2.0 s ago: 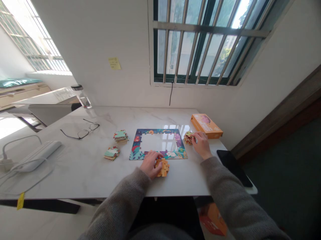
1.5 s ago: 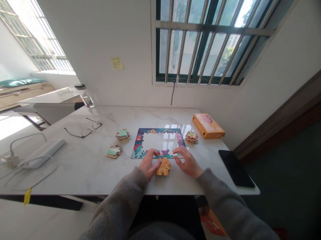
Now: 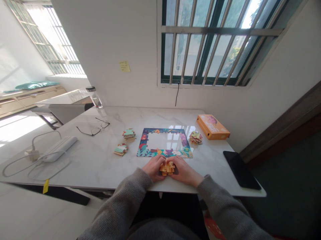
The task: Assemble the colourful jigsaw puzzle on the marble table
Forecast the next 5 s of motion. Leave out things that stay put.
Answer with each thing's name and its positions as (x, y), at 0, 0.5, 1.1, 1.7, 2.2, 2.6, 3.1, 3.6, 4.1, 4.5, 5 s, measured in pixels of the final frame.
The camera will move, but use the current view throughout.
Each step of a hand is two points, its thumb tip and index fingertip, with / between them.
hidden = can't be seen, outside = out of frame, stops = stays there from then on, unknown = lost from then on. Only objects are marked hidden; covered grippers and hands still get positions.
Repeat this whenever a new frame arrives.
pink jigsaw piece: hidden hidden hidden hidden (168, 169) (168, 166) (168, 170) (168, 167) (169, 167) (168, 164) (168, 151)
left hand: (163, 175)/(165, 167) (163, 176)/(167, 166) (164, 172)/(166, 162) (163, 173)/(165, 161) (162, 168)/(165, 158) (162, 165)/(165, 157) (166, 181)/(167, 161) (167, 180)/(167, 160) (166, 175)/(167, 161) (165, 171)/(164, 157) (165, 156)/(165, 146)
right hand: (172, 174)/(167, 164) (172, 176)/(167, 163) (171, 171)/(167, 161) (168, 174)/(166, 165) (170, 168)/(166, 156) (169, 166)/(167, 158) (168, 178)/(165, 163) (171, 179)/(169, 160) (173, 172)/(173, 165) (172, 169)/(173, 163) (172, 149)/(170, 142)

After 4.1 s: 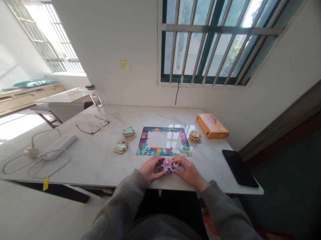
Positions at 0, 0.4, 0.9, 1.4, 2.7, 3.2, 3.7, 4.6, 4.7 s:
pink jigsaw piece: (168, 165) (167, 162) (167, 149) (165, 141) (165, 144) (176, 135) stops
left hand: (166, 173)/(166, 159) (165, 169)/(164, 155) (164, 155)/(164, 144) (162, 140)/(163, 137) (162, 148)/(163, 143) (160, 146)/(162, 143) (160, 147)/(163, 145) (161, 149)/(163, 148) (161, 150)/(163, 148)
right hand: (172, 170)/(172, 163) (172, 167)/(172, 161) (171, 147)/(169, 141) (168, 141)/(168, 139) (167, 147)/(164, 145) (177, 135)/(174, 134) (178, 136)/(174, 135) (175, 139)/(173, 134) (175, 139)/(174, 134)

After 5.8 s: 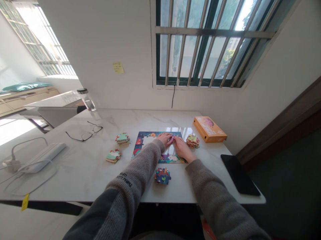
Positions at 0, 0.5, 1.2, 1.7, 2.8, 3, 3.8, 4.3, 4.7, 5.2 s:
dark multicoloured jigsaw piece: (162, 175) (162, 175) (162, 175) (162, 175) (162, 175) (162, 175) (163, 176) (162, 174) (159, 148) (159, 150)
left hand: (173, 140)/(173, 138) (173, 140)/(173, 137) (175, 141)/(175, 137) (175, 141)/(175, 139) (174, 142)/(175, 138) (170, 143)/(174, 140) (160, 184)/(163, 178) (158, 180)/(164, 173) (154, 154)/(157, 150) (156, 154)/(157, 151)
right hand: (177, 144)/(172, 138) (178, 145)/(172, 140) (177, 145)/(172, 139) (180, 147)/(174, 141) (178, 146)/(173, 140) (178, 146)/(173, 141) (177, 146)/(173, 141) (176, 146)/(173, 141) (177, 146)/(173, 141) (167, 143)/(164, 139)

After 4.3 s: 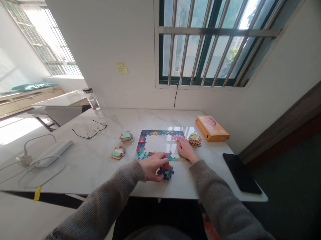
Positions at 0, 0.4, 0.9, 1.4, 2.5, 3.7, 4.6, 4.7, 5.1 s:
dark multicoloured jigsaw piece: (165, 171) (161, 146) (162, 148) (163, 146) (163, 145) (162, 147) (152, 145) (151, 146) (150, 148)
left hand: (161, 176)/(167, 169) (157, 151)/(159, 147) (159, 152)/(160, 148) (157, 146)/(160, 144) (160, 151)/(163, 144) (139, 147)/(144, 144) (138, 147)/(143, 145) stops
right hand: (179, 145)/(175, 140) (179, 145)/(176, 140) (169, 141)/(166, 137) (164, 147)/(162, 139) (164, 147)/(164, 141) (165, 151)/(163, 145) (155, 148)/(154, 144) (153, 150)/(153, 145) (151, 152)/(151, 147)

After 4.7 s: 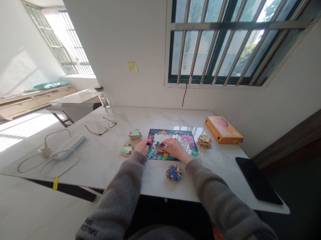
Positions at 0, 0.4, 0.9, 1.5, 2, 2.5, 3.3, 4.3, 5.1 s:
dark multicoloured jigsaw piece: (160, 145) (159, 147) (160, 140) (159, 136) stops
dark blue jigsaw piece: (174, 173) (174, 173) (174, 173) (174, 173) (174, 173) (174, 173) (174, 173) (173, 161) (168, 143)
left hand: (147, 145)/(152, 144) (149, 146)/(152, 145) (149, 146)/(152, 146) (149, 146)/(153, 146) (150, 146)/(153, 146) (156, 146)/(157, 140) (170, 166)/(172, 162) (170, 164)/(171, 158) (169, 148)/(167, 143)
right hand: (162, 149)/(162, 144) (159, 151)/(160, 146) (162, 142)/(163, 140) (159, 139)/(159, 137) (163, 141)/(160, 137) (167, 147)/(163, 144) (171, 148)/(166, 146) (171, 150)/(166, 147) (171, 142)/(169, 137)

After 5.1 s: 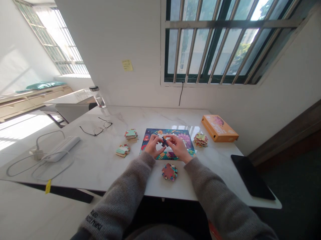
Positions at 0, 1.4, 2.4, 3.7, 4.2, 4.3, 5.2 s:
dark blue jigsaw piece: (164, 142) (169, 142) (163, 137) stops
red jigsaw piece: (169, 171) (169, 171) (169, 171) (169, 171) (169, 172) (169, 172) (170, 146)
left hand: (165, 147)/(163, 142) (156, 145)/(158, 136) (155, 141)/(157, 136) (159, 144)/(161, 137) (159, 144)/(160, 137) (158, 144)/(160, 137) (161, 143)/(164, 138)
right hand: (167, 141)/(165, 137) (168, 145)/(168, 141) (164, 139)/(163, 135) (166, 140)/(162, 137) (172, 172)/(167, 171) (172, 177)/(168, 174) (171, 152)/(168, 144)

